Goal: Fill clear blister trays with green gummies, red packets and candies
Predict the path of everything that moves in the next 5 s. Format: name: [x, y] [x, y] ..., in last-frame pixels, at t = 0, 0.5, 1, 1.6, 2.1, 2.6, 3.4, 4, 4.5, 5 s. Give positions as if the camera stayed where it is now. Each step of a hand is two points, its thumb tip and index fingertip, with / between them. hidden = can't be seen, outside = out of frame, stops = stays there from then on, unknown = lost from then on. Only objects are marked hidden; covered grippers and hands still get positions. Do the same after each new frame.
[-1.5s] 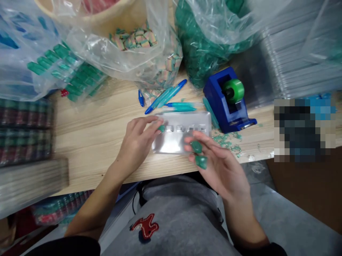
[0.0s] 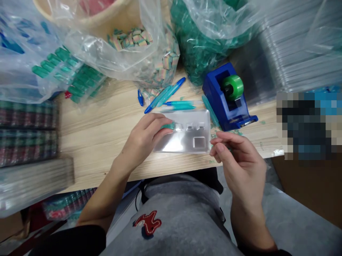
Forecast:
green gummy: hidden hidden [201, 147] [174, 127] [181, 126] [185, 128] stops
green gummy: hidden hidden hidden hidden hidden hidden hidden [204, 137] [181, 129] [190, 130]
green gummy: hidden hidden hidden hidden hidden hidden hidden [224, 130] [215, 142] [229, 142]
green gummy: hidden hidden hidden hidden hidden hidden hidden [232, 142] [232, 147] [244, 149]
left hand: [169, 130]/[170, 124] [171, 133]/[173, 125] [179, 145]/[184, 137] [169, 129]/[176, 124] [182, 133]/[181, 126] outside [253, 5]/outside [201, 146]/[226, 119] [180, 133]/[186, 129] [188, 133]/[197, 127]
right hand: [215, 144]/[217, 133] [210, 145]/[211, 134] [199, 156]/[205, 126] [222, 145]/[232, 123] [224, 146]/[229, 127] [237, 151]/[226, 158] [245, 139]/[245, 121] [222, 147]/[232, 124] [216, 145]/[220, 141] [231, 144]/[233, 141]

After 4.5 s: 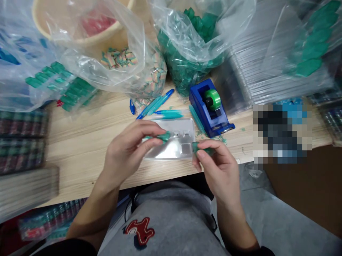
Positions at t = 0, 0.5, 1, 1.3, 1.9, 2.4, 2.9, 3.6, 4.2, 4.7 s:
green gummy: [165, 136] [176, 136] stops
green gummy: [196, 147] [209, 147] [196, 150] [193, 154] [194, 159] [185, 158] [179, 159] [187, 133] stops
green gummy: [209, 151] [222, 152] [209, 156] [208, 159] [207, 163] [203, 165] [192, 179] [220, 158] [208, 146] [210, 151]
left hand: [164, 139]/[169, 136] [174, 139]/[183, 133] [186, 151]/[195, 138] [189, 158]/[201, 150] [186, 163]/[202, 154] [184, 163]/[192, 153] [175, 157]/[190, 154] [188, 136]/[191, 132] [183, 136]/[195, 124] [166, 157]/[167, 160]
right hand: [196, 150]/[199, 146] [211, 149]/[213, 146] [195, 155]/[204, 144] [195, 157]/[195, 146] [189, 160]/[190, 149] [189, 159]/[187, 154] [181, 170]/[177, 157] [208, 150]/[206, 145] [197, 140]/[193, 132] [186, 138]/[183, 130]

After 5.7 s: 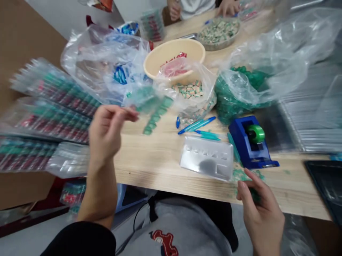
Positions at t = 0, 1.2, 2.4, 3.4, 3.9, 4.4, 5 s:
clear blister tray: [152, 114] [142, 92] stops
green gummy: [253, 193] [234, 180] [252, 206] [249, 204] [239, 198] [333, 17] hidden
left hand: [124, 113]/[126, 117] [183, 159]/[185, 161] [234, 199]/[245, 201] [230, 199]/[239, 195] [237, 201]/[238, 203] [255, 95]/[261, 97] [248, 89]/[256, 87]
right hand: [240, 182]/[244, 170] [233, 186]/[236, 177] [247, 215]/[260, 205] [245, 215]/[264, 209] [239, 213]/[236, 207] outside/[337, 14] outside

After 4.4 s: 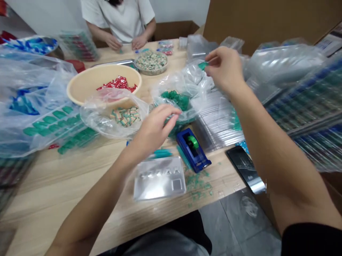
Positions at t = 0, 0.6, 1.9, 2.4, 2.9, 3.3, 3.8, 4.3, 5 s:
green gummy: hidden hidden [159, 175] [156, 184] [146, 192] [128, 181] [136, 173] [139, 173] [139, 173]
green gummy: hidden hidden hidden hidden hidden [166, 192] [168, 190] [169, 189] [149, 187]
left hand: [176, 116]/[181, 116] [180, 105]/[186, 103] [159, 177]/[166, 170] [151, 189]/[163, 173] [149, 194]/[153, 182] [127, 181]/[131, 177] [137, 176]/[138, 171] [142, 177]/[142, 168] [145, 193]/[145, 182]
right hand: [206, 67]/[204, 64] [219, 87]/[213, 83] [164, 177]/[163, 163] [160, 179]/[160, 177] [148, 195]/[150, 191] [166, 188]/[165, 185] [169, 186]/[169, 183] [171, 185]/[171, 182] [177, 181]/[176, 168]

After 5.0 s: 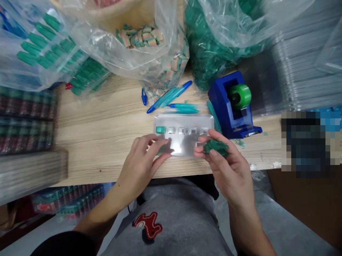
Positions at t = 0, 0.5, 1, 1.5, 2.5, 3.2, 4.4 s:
green gummy: [172, 147] [158, 142] [174, 130] [173, 130] stops
green gummy: [209, 147] [209, 152] [211, 151] [200, 152] [180, 151] [184, 130] [180, 131]
green gummy: [216, 145] [216, 149] [219, 148] [209, 151] [217, 154] [230, 148] [196, 132]
green gummy: [223, 151] [223, 153] [226, 153] [214, 158] [224, 159] [236, 154] [210, 137]
left hand: [166, 152]/[166, 140] [157, 146]/[164, 135] [179, 135]/[175, 126] [195, 156]/[201, 143] [190, 155]/[185, 144] [178, 133]/[188, 128] [176, 157]/[177, 152]
right hand: [210, 149]/[212, 132] [209, 150]/[209, 138] [212, 151]/[213, 138] [199, 156]/[199, 132] [211, 158]/[206, 146] [223, 152]/[221, 138] [203, 135]/[190, 128]

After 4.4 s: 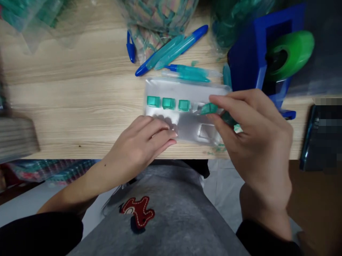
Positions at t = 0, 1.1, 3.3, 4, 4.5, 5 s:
clear blister tray: [184, 112] [184, 112] [116, 201] hidden hidden hidden
green gummy: [153, 102] [153, 102] [57, 119] hidden hidden hidden
green gummy: [209, 109] [197, 106] [149, 157] hidden hidden hidden
green gummy: [228, 119] [237, 119] hidden hidden hidden hidden
right hand: [217, 115]/[201, 102] [222, 130]/[237, 96] unknown

